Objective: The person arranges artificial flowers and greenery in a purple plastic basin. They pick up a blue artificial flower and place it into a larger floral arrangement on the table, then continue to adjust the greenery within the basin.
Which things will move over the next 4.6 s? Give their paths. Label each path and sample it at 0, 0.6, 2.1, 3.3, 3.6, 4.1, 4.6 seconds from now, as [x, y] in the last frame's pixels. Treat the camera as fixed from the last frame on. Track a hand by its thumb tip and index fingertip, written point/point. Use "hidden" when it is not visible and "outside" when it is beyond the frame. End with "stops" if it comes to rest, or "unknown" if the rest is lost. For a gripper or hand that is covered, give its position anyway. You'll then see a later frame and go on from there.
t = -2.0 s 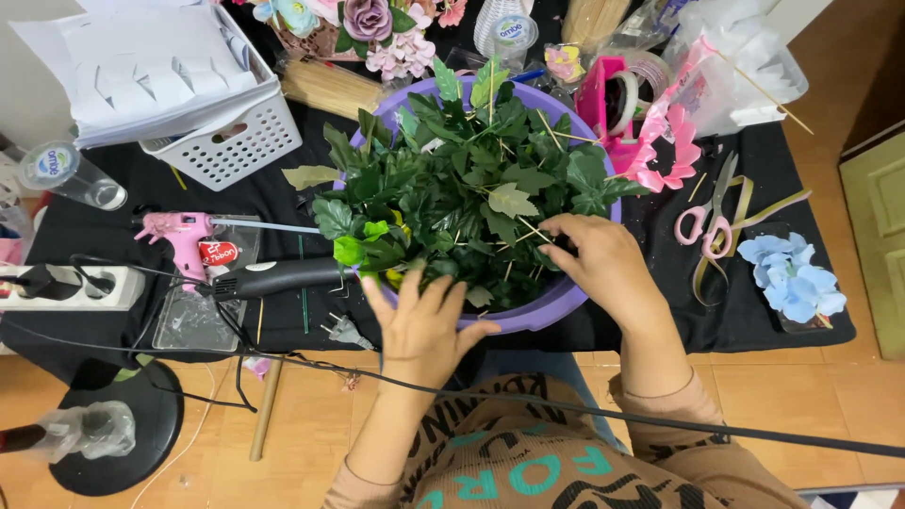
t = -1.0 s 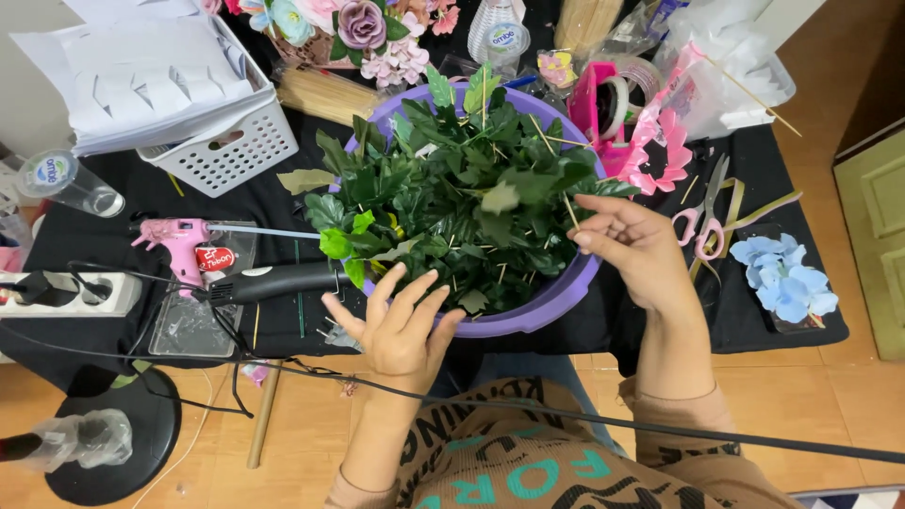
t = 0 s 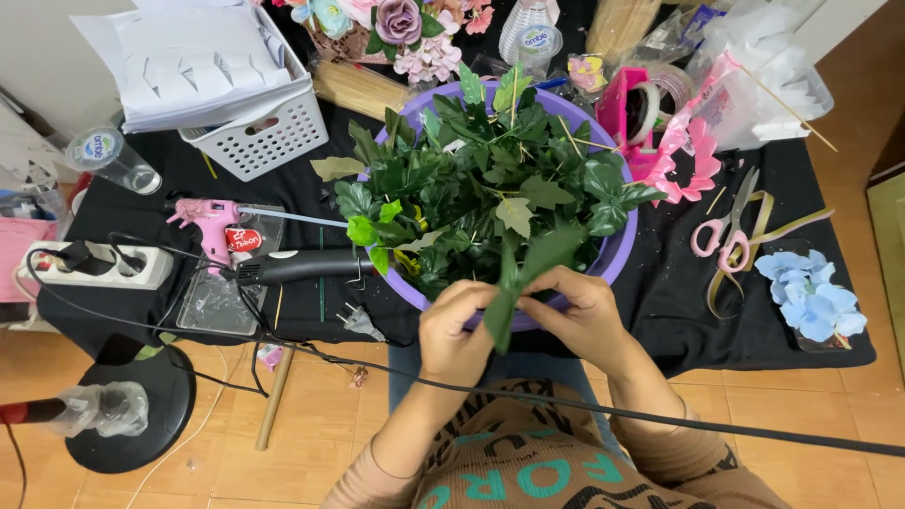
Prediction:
dark green leaf sprig: [526, 276] [512, 284] [456, 282] hidden hidden hidden hidden
leaf sprig with pale leaf: [520, 208] [520, 208] [520, 208] [551, 231] [514, 211] [532, 214] [503, 212]
left hand: [513, 298]/[511, 308] [502, 297]/[494, 275] [455, 317]/[455, 296] [529, 278]/[529, 261] [509, 268]/[512, 250] [511, 274]/[513, 262] [498, 267]/[495, 257]
right hand: [516, 301]/[522, 292] [538, 309]/[569, 254] [482, 307]/[475, 295] [578, 229]/[573, 210] [571, 236]/[554, 215] [522, 268]/[525, 245] [535, 251]/[541, 232]

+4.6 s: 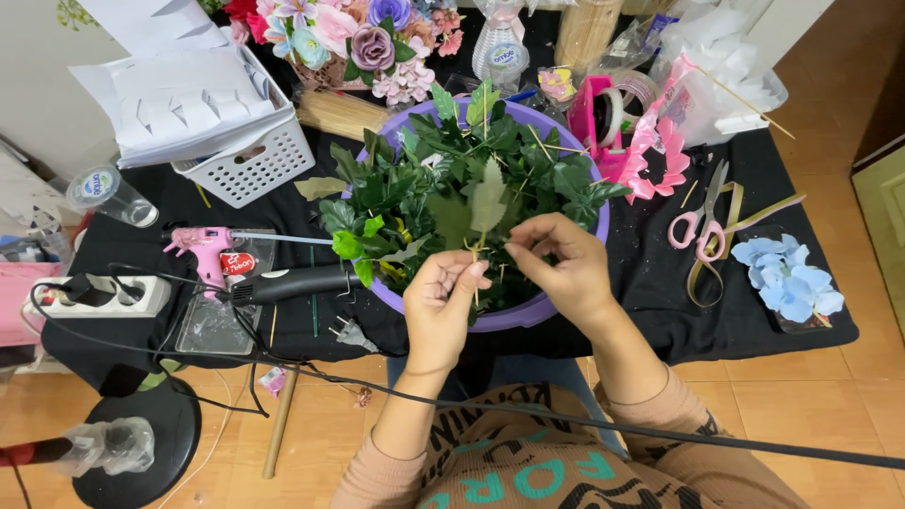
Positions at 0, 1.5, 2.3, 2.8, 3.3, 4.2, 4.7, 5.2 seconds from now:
leaf sprig with pale leaf: [477, 212] [609, 264] [465, 308] [451, 297] hidden hidden hidden hidden
dark green leaf sprig: hidden hidden hidden hidden hidden [551, 279] [557, 302] [511, 288]
left hand: [478, 266]/[475, 257] [488, 324]/[483, 310] [400, 310]/[415, 311] [459, 326]/[454, 311] [466, 313]/[449, 286] [519, 299]/[523, 291] [525, 309]/[528, 301] [440, 297]/[438, 289]
right hand: [513, 249]/[516, 230] [583, 265]/[593, 241] [462, 300]/[459, 295] [458, 299]/[447, 296] [509, 247]/[501, 230] [562, 259]/[553, 250] [550, 312]/[554, 308] [503, 291]/[503, 293]

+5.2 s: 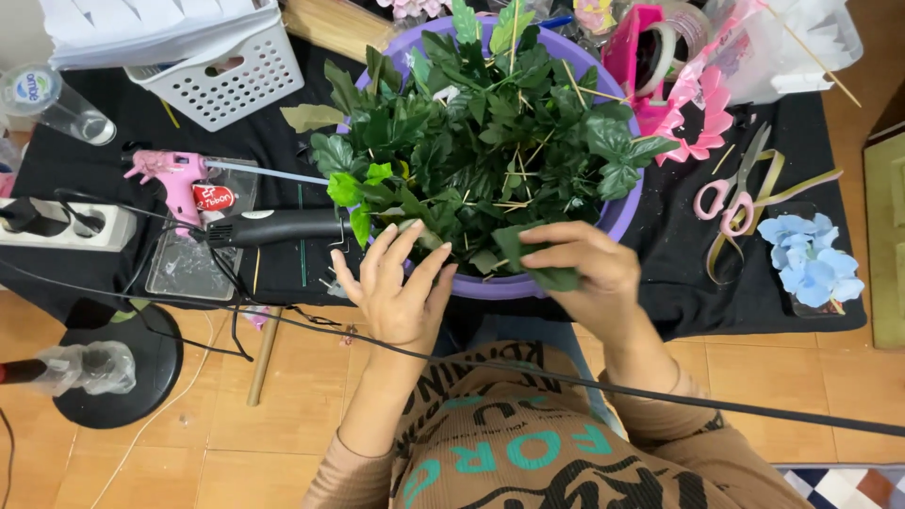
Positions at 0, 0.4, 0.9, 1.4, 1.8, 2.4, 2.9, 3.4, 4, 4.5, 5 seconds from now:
purple plastic basin of greenery: [489, 157] [489, 157] [489, 157] [489, 157] [489, 157] [489, 157] [489, 157] [489, 157] [489, 157] [487, 164] [487, 178]
dark green leaf sprig: [534, 257] [475, 281] hidden hidden hidden hidden hidden hidden hidden hidden hidden
broad green leaf sprig on stick: hidden hidden [493, 227] [520, 239] [520, 241] [561, 266] [575, 237] [458, 251] hidden hidden hidden
glossy ivy leaf sprig: [628, 160] [628, 160] [628, 160] [628, 160] [628, 160] [628, 160] [628, 160] [628, 160] [627, 161] [615, 163] [687, 221]
left hand: [447, 258]/[447, 250] [461, 285]/[456, 261] [492, 300]/[474, 280] [506, 313]/[499, 296] [540, 260]/[542, 253] [536, 259]/[544, 257] [486, 284]/[479, 275] [448, 281]/[443, 273] [519, 300]/[516, 278] [494, 281]/[504, 273] [402, 304]/[436, 293]
right hand: [523, 259]/[525, 263] [470, 294]/[466, 273] [529, 248]/[519, 221] [583, 228]/[591, 216] [577, 238]/[575, 234] [560, 267]/[577, 210] [577, 249]/[579, 173] [479, 268]/[455, 219] [672, 141]/[691, 123] [622, 178]/[645, 129] [687, 217]/[708, 164]

